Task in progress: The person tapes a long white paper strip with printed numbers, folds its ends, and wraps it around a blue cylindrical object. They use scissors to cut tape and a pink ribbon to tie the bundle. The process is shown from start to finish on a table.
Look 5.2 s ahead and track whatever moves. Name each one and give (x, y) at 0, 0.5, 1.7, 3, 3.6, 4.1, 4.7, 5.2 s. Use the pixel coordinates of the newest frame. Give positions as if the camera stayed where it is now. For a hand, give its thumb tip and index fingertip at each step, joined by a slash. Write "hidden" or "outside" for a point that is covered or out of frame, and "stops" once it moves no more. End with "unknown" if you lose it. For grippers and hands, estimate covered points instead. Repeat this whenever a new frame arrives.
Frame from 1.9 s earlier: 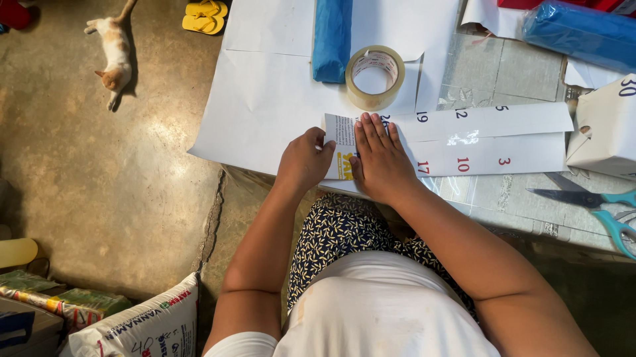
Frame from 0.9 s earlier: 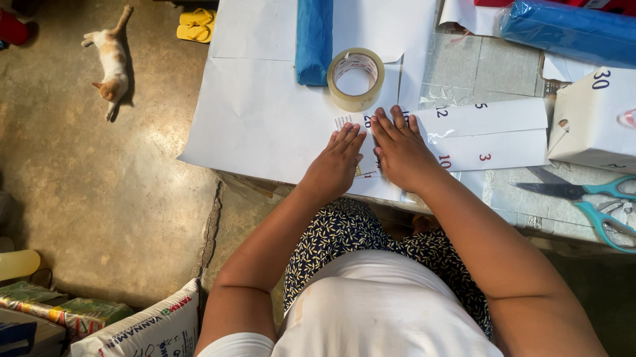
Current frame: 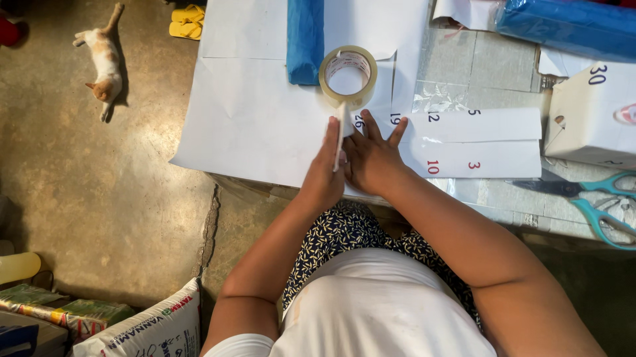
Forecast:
white calendar paper strip with printed numbers: (435, 143) (441, 135) (439, 138) (404, 99) (401, 104) (404, 89) (415, 80) (410, 93)
roll of clear tape: (348, 76) (348, 76) (348, 76) (351, 39) (381, 41) stops
left hand: (340, 154)/(333, 119) (368, 159)/(354, 126) (344, 176)/(347, 114) (345, 65)/(356, 38) (346, 200)/(356, 185) (348, 175)/(352, 160) (390, 180)/(393, 165) (392, 188)/(389, 150)
right hand: (348, 164)/(343, 130) (384, 132)/(369, 107) (355, 170)/(354, 118) (356, 206)/(344, 181) (365, 207)/(359, 196) (374, 207)/(376, 185) (426, 174)/(416, 163) (413, 186)/(404, 168)

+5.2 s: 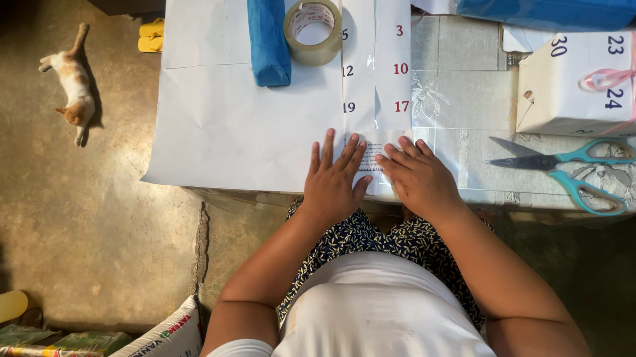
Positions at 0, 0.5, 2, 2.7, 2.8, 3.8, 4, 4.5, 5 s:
white calendar paper strip with printed numbers: (377, 84) (379, 84) (384, 79) (378, 81) (378, 83) (369, 89) (366, 92) (368, 96) (369, 102)
roll of clear tape: (313, 31) (313, 31) (313, 31) outside outside (310, 38) stops
large white paper sheet: (250, 105) (250, 105) (267, 113) (274, 119) stops
left hand: (369, 178)/(362, 141) (364, 188)/(356, 143) (352, 173)/(349, 152) (321, 40)/(323, 30) (330, 60)/(339, 45) (345, 162)/(334, 132) (343, 177)/(332, 154) (332, 180)/(333, 174) (340, 193)/(350, 183)
right hand: (389, 174)/(379, 158) (386, 191)/(384, 158) (366, 180)/(360, 153) (375, 181)/(364, 164) (373, 183)/(364, 167) (393, 177)/(401, 149) (398, 173)/(407, 148) (411, 176)/(412, 166) (402, 190)/(393, 183)

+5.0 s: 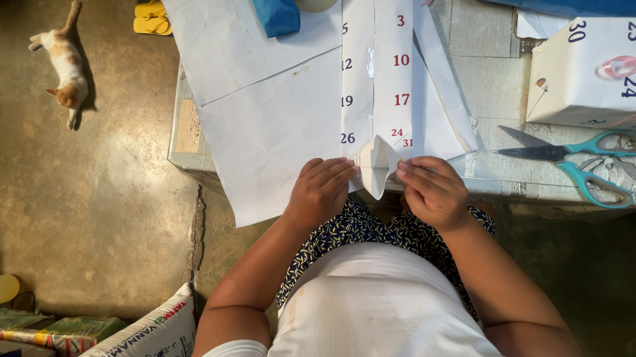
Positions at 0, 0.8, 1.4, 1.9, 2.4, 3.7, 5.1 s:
white calendar paper strip with printed numbers: (377, 81) (378, 81) (390, 83) (389, 85) (370, 83) (372, 85) (374, 87)
left hand: (344, 178)/(355, 167) (366, 188)/(374, 179) (377, 189)/(371, 174) (372, 190)/(371, 180) (339, 167)/(339, 152) (352, 196)/(364, 173) (350, 185)/(339, 134)
right hand: (409, 175)/(400, 167) (407, 171)/(406, 150) (399, 172)/(419, 147) (401, 168)/(392, 155) (391, 177)/(387, 164) (377, 193)/(378, 177) (387, 185)/(392, 176)

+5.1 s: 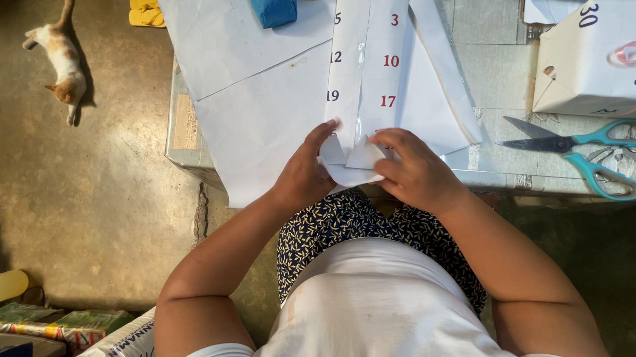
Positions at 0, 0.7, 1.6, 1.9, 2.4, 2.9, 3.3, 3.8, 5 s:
white calendar paper strip with printed numbers: (364, 77) (365, 80) (371, 65) (370, 65) (370, 67) (372, 65) (370, 66) (370, 68) (370, 60)
left hand: (343, 179)/(330, 128) (337, 197)/(347, 144) (354, 168)/(354, 161) (355, 145)/(355, 141) (351, 148)/(346, 133) (368, 189)/(369, 157) (361, 192)/(362, 156) (338, 191)/(345, 161) (342, 153)/(335, 145)
right hand: (381, 179)/(385, 170) (379, 204)/(364, 172) (391, 158)/(390, 153) (386, 151)/(401, 133) (381, 148)/(408, 135) (385, 143)/(399, 141) (360, 200)/(370, 156) (382, 194)/(396, 155) (400, 146)/(403, 135)

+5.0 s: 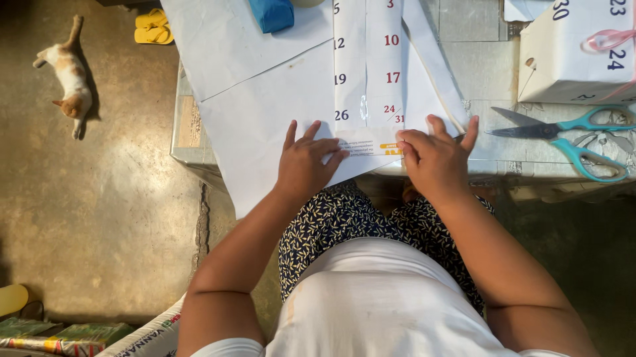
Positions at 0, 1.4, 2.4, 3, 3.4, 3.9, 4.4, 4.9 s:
left hand: (343, 154)/(337, 147) (329, 160)/(339, 149) (344, 154)/(352, 147) (355, 168)/(380, 143) (356, 173)/(373, 150) (359, 172)/(380, 149) (367, 175)/(383, 145) (361, 159)/(363, 149)
right hand: (399, 147)/(402, 137) (412, 154)/(397, 152) (412, 150)/(408, 147) (406, 152)/(401, 148) (405, 148)/(404, 131) (415, 147)/(413, 135) (410, 148)/(408, 138) (410, 157)/(401, 146)

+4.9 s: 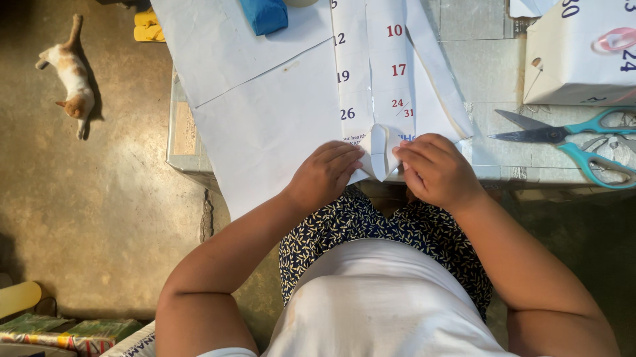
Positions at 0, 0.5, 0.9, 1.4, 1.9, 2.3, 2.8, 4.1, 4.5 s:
white calendar paper strip with printed numbers: (373, 67) (372, 72) (365, 58) (368, 56) stops
left hand: (358, 165)/(360, 154) (364, 170)/(362, 158) (358, 151)/(356, 133) (365, 159)/(356, 128) (361, 154)/(361, 136) (364, 156)/(365, 127) (360, 158)/(360, 125) (343, 154)/(365, 142) (353, 149)/(359, 127)
right hand: (408, 162)/(399, 151) (393, 168)/(391, 148) (385, 146)/(383, 128) (386, 148)/(385, 127) (391, 146)/(384, 127) (388, 152)/(381, 129) (387, 154)/(379, 128) (388, 153)/(368, 120) (386, 152)/(371, 117)

